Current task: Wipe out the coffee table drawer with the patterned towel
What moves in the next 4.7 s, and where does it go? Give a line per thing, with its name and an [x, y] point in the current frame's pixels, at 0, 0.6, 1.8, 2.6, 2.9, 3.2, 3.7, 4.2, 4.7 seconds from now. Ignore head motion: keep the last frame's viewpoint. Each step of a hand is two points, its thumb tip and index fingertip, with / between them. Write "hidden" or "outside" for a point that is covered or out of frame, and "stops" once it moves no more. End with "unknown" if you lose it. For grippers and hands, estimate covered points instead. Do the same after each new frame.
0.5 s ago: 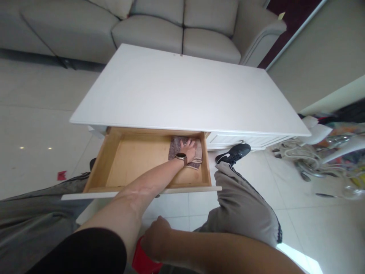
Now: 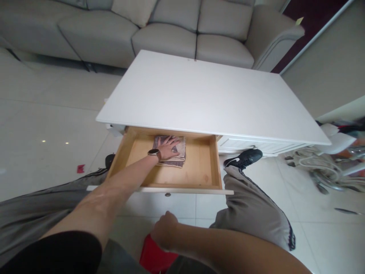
patterned towel: [170, 151] [149, 154] [154, 156] [196, 165] [195, 167] [164, 161] [145, 161] [148, 147] [148, 146]
left hand: [179, 153]/[180, 142] [159, 163]/[155, 143] [162, 163]/[161, 145] [202, 178]/[205, 156] [196, 184]/[205, 160] [163, 177]/[173, 150] [141, 178]/[153, 150] [148, 161]/[155, 137] [149, 160]/[157, 137]
right hand: [160, 242]/[159, 239] [167, 244]/[163, 238] [213, 159]/[212, 151] [214, 160]/[211, 157] stops

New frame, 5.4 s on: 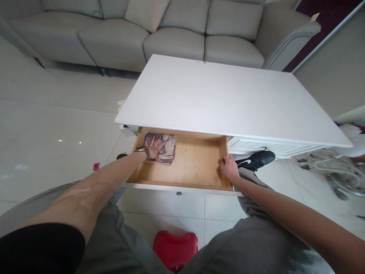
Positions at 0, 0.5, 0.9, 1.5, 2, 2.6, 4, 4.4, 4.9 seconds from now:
patterned towel: [160, 148] [165, 149] [198, 151] [208, 154] [208, 166] [167, 159] [184, 163] [208, 166] [208, 163]
left hand: [163, 165]/[166, 142] [169, 164]/[171, 140] [205, 166]/[205, 144] [216, 169]/[216, 150] [206, 184]/[217, 167] [164, 173]/[172, 154] [181, 178]/[188, 159] [205, 179]/[213, 166] [210, 176]/[215, 159]

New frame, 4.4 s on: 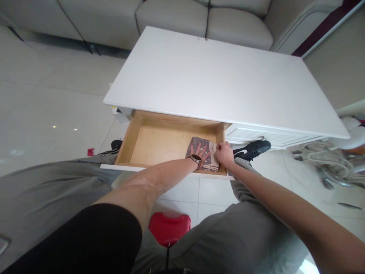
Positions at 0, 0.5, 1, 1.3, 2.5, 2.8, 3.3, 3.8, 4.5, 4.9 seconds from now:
patterned towel: [203, 154] [204, 151] [205, 139] [204, 139] [155, 139] [154, 144] [153, 147] [183, 149] [205, 143] [205, 137]
left hand: [200, 166]/[209, 154] [205, 164]/[211, 148] [208, 151]/[211, 135] [204, 151]/[208, 136] [154, 153]/[157, 134] [152, 159]/[155, 139] [152, 163]/[156, 142] [184, 166]/[188, 144] [210, 158]/[211, 138] [212, 150]/[212, 131]
right hand: [220, 150]/[217, 149] [220, 149]/[217, 149] [220, 149]/[217, 149] [220, 149]/[218, 147] [221, 149]/[219, 148] [221, 149]/[219, 148] [220, 149]/[218, 148] [219, 147]/[217, 143] [218, 144]/[219, 137] [218, 144]/[218, 136]

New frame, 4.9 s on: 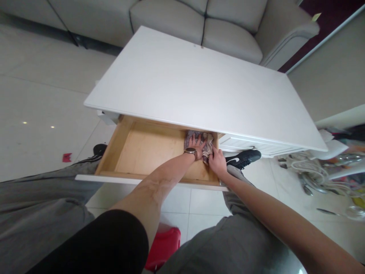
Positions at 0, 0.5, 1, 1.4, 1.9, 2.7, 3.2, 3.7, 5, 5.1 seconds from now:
patterned towel: [198, 145] [187, 142] [147, 136] [146, 142] [142, 154] [150, 153] [175, 157] [198, 160] [145, 138] [146, 138]
left hand: [205, 159]/[205, 139] [191, 156]/[193, 139] [148, 149]/[148, 130] [148, 156]/[149, 136] [138, 173]/[145, 149] [150, 170]/[153, 148] [176, 175]/[180, 152] [202, 179]/[208, 158] [146, 149]/[145, 134] [147, 150]/[145, 134]

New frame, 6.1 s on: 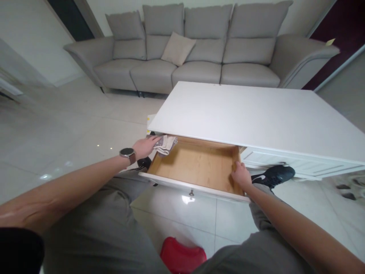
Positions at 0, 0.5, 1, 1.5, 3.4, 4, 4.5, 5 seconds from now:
patterned towel: [163, 144] [164, 143] [159, 149] [156, 155] [179, 143] [227, 152] [233, 160] [235, 177]
left hand: [154, 146]/[162, 138] [168, 146]/[170, 144] [164, 159]/[164, 157] [163, 167]/[164, 166] [191, 139]/[190, 138] [241, 152]/[240, 153] [240, 164]/[242, 159] [242, 185]/[243, 181]
right hand: [235, 170]/[235, 164] [235, 170]/[235, 166] [235, 170]/[235, 166] [234, 171]/[234, 166] [235, 170]/[234, 167] [234, 169]/[233, 168] [244, 175]/[243, 177] [251, 168]/[246, 167]

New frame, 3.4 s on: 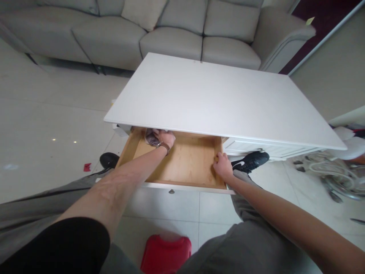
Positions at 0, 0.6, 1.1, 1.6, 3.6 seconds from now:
patterned towel: [155, 137] [210, 144] [216, 152] [218, 170] [206, 178]
left hand: [170, 131]/[168, 129] [224, 142]/[223, 143] [223, 155]/[225, 150] [225, 178]/[225, 173] [206, 189]/[210, 193]
right hand: [217, 162]/[217, 158] [217, 161]/[216, 159] [227, 168]/[226, 170] [235, 163]/[230, 161] [216, 165]/[211, 164]

